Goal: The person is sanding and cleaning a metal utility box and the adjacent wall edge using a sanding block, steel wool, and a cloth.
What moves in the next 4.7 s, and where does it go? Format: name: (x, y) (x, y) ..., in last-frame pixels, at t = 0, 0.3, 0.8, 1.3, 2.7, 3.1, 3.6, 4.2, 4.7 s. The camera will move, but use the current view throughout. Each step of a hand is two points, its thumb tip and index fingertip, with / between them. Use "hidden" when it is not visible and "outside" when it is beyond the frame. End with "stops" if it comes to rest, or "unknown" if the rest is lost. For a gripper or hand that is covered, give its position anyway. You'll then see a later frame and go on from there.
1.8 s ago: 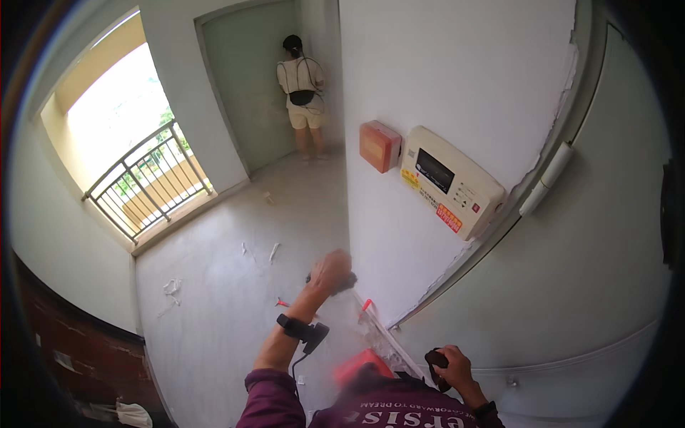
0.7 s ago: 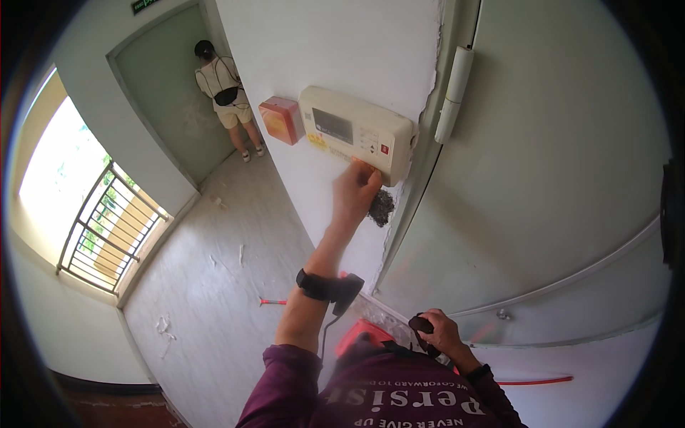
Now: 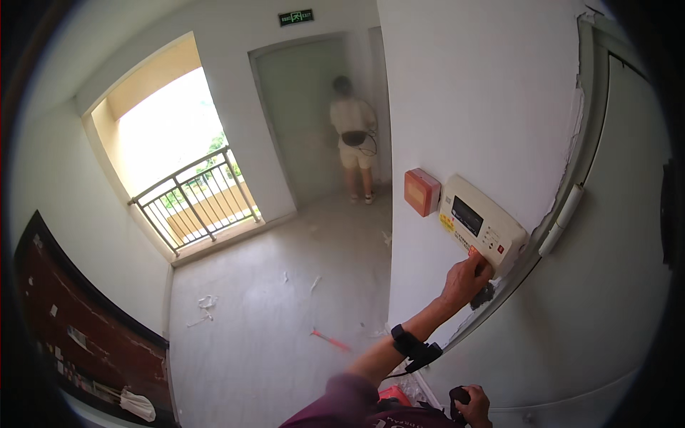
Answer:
red and yellow sticker: (474, 254) (474, 254) (474, 254) (474, 254) (479, 262) (476, 264) stops
left hand: (487, 267)/(483, 264) (489, 267)/(482, 265) (480, 274)/(478, 273) (485, 271)/(482, 267) (483, 268)/(479, 266) (474, 268)/(473, 271) (473, 267)/(475, 276) (468, 257)/(471, 267) (470, 267)/(474, 279)

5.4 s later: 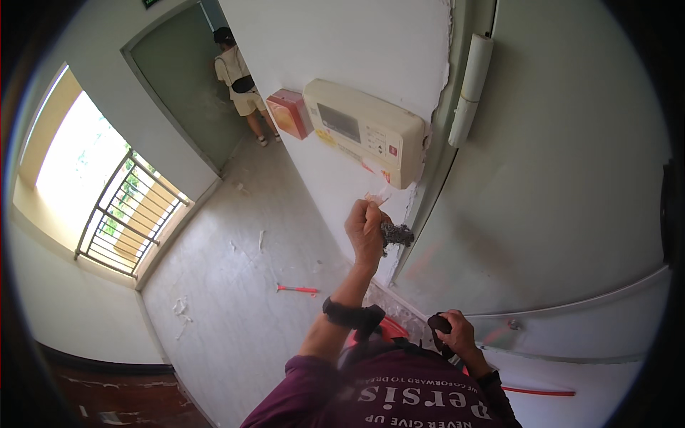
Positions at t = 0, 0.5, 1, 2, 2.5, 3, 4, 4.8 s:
gray steel wool scourer: (395, 233) (365, 221) (379, 194) (377, 184) (380, 188) (379, 182) (351, 240) (386, 190)
left hand: (371, 202)/(378, 213) (359, 195)/(354, 198) (366, 167)/(360, 161) (362, 162)/(358, 158) (364, 166)/(360, 162) (366, 163)/(360, 159) (326, 223)/(346, 225) (386, 192)/(366, 173)

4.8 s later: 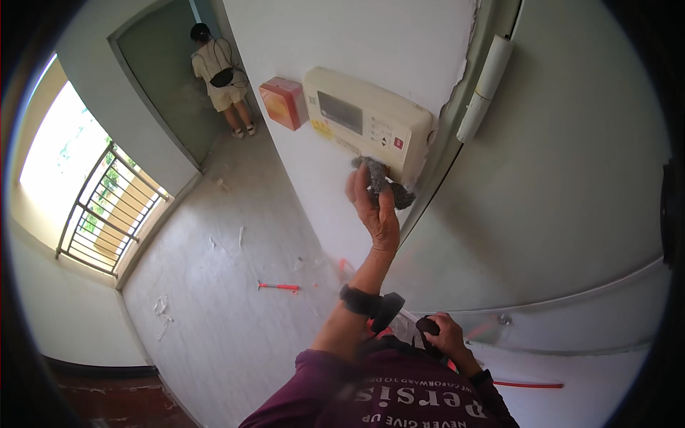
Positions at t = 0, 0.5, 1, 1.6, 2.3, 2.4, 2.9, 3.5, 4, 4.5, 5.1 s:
gray steel wool scourer: (382, 183) (388, 181) (378, 176) (370, 175) (394, 187) (367, 173) (397, 186) (392, 183) (396, 187) (371, 170) (355, 152)
dark brown folded cloth: (427, 331) (424, 325) (431, 317) (434, 320) (428, 317) (428, 314) (429, 311) (431, 306) stops
left hand: (382, 185)/(362, 166) (377, 180)/(368, 165) (378, 179)/(372, 175) (368, 173)/(363, 162) (378, 180)/(376, 172) (372, 180)/(367, 171) (384, 185)/(381, 176) (381, 180)/(376, 171) (384, 182)/(378, 174) (372, 178)/(366, 168) (367, 166)/(362, 152)
right hand: (424, 332)/(428, 318) (422, 326)/(425, 313) (426, 320)/(430, 303) (430, 322)/(434, 306) (427, 316)/(430, 301) (427, 315)/(430, 300) unknown

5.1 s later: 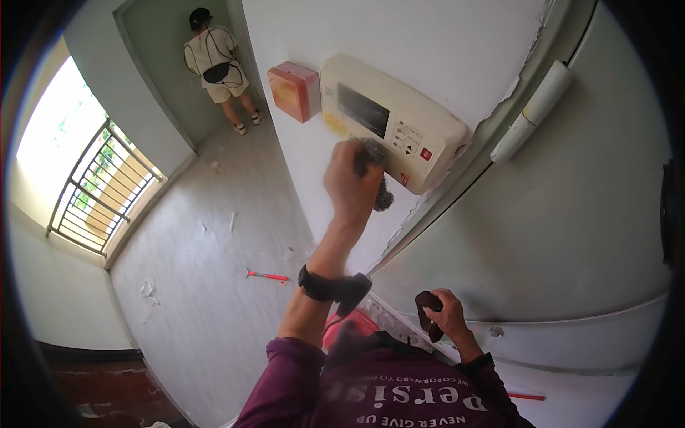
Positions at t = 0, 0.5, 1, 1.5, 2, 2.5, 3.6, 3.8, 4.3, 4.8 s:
gray steel wool scourer: (374, 165) (405, 202) (394, 194) (384, 190) (385, 193) (400, 215) (403, 206) (401, 203) (376, 184) (407, 208)
dark brown folded cloth: (428, 317) (428, 318) (435, 315) (430, 314) (443, 324) (430, 325) (434, 322) (435, 322) (434, 322) (432, 316)
left hand: (384, 181)/(381, 166) (396, 200)/(393, 186) (391, 190)/(386, 177) (399, 194)/(394, 180) (375, 195)/(367, 179) (394, 200)/(383, 187) (384, 187)/(378, 190) (382, 184)/(375, 188) (373, 172)/(366, 174) (394, 188)/(387, 191)

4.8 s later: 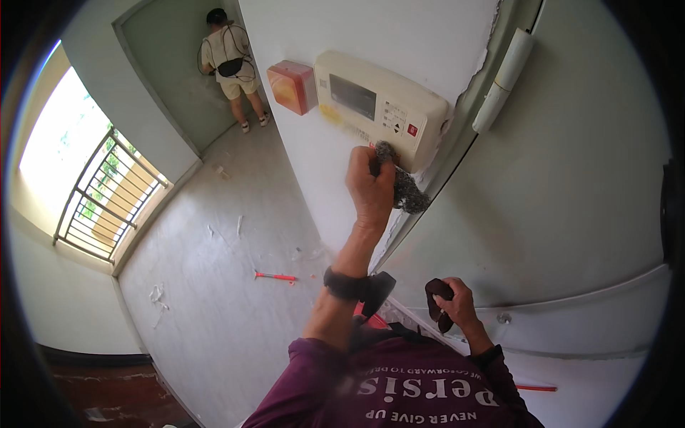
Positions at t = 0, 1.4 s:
gray steel wool scourer: (400, 182) (386, 164)
left hand: (386, 163)/(379, 166) (370, 153)/(359, 144)

